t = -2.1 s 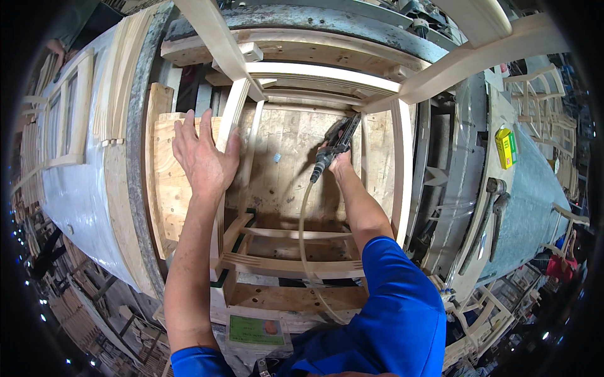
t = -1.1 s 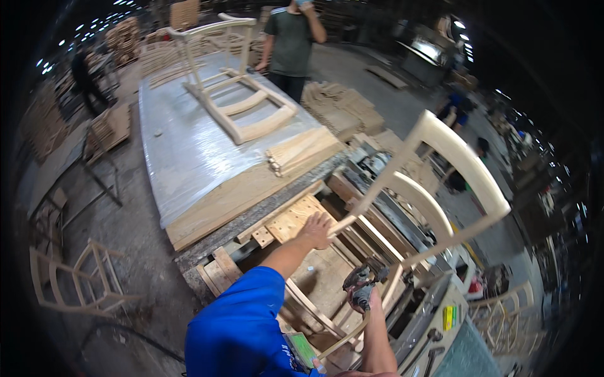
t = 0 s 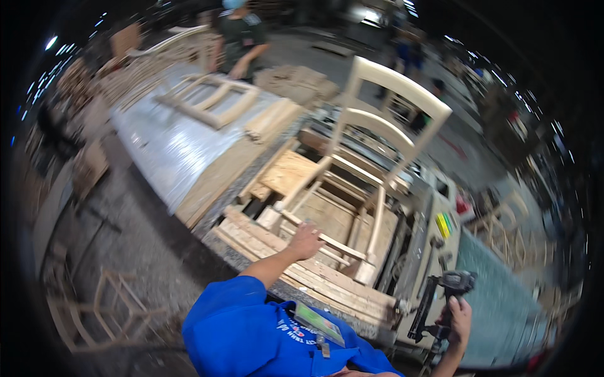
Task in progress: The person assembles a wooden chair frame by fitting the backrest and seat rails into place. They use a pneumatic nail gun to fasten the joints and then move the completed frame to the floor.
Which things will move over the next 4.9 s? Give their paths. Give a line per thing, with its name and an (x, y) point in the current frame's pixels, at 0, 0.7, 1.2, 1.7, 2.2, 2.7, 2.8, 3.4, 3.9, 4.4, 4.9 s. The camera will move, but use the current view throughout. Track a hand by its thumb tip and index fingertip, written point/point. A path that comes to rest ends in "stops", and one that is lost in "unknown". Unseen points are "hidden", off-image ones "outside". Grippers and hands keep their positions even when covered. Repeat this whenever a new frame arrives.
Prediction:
black pneumatic nail gun: (445, 297) (441, 313) (425, 318) stops
right hand: (453, 298)/(451, 303) (433, 321)/(444, 318) (417, 319)/(429, 316) (409, 307)/(417, 307) (413, 304)/(415, 306) (414, 305)/(414, 307) (414, 305)/(415, 307) (419, 306)/(418, 309) (414, 293)/(412, 300) (407, 277)/(407, 283) (412, 292)/(413, 296)

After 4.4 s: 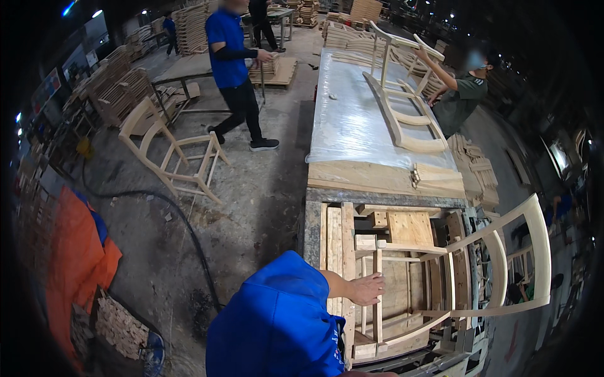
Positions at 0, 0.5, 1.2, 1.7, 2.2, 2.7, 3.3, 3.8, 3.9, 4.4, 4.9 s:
right hand: outside outside outside outside outside outside (365, 351)/(374, 356) stops

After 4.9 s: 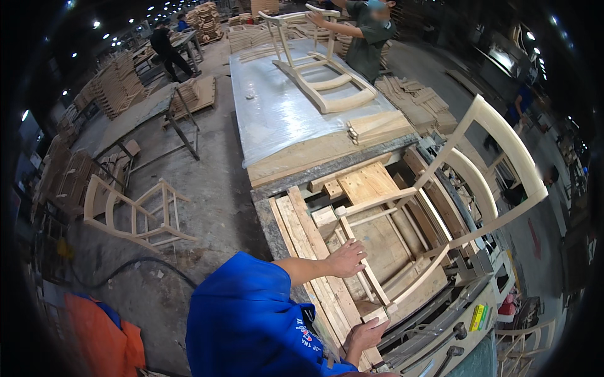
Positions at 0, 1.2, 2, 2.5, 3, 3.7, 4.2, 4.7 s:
left hand: (366, 266)/(367, 254) (367, 266)/(371, 253) (367, 266)/(370, 253) (368, 237)/(374, 215) unknown

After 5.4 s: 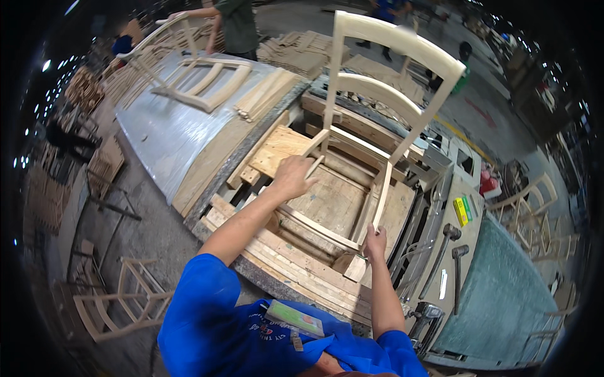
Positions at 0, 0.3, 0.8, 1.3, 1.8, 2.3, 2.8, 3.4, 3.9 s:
light wooden chair frame: (359, 146) (365, 141) (362, 137) (400, 107) (465, 47) hidden hidden hidden hidden
left hand: (317, 181)/(311, 161) (300, 175)/(295, 150) (293, 163)/(296, 143) (307, 130)/(309, 112) (257, 107)/(250, 64) unknown
right hand: (367, 224)/(376, 226) (365, 215)/(372, 214) (368, 212)/(372, 209) (411, 207)/(415, 207) (461, 241)/(469, 221) outside/(504, 304) unknown

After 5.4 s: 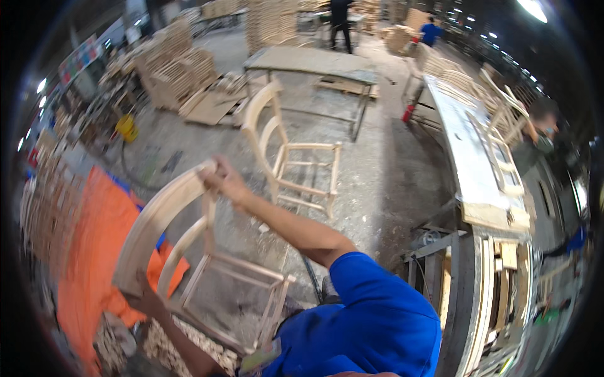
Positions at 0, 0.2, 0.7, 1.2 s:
light wooden chair frame: (203, 259) (187, 267) (208, 282) (196, 290)
left hand: (138, 265)/(122, 269) (146, 271)/(131, 277) (164, 266)/(157, 268) (147, 279)/(146, 276)
right hand: (205, 169)/(216, 154) (207, 168)/(214, 156) (217, 173)/(220, 174) (217, 228)/(217, 214)

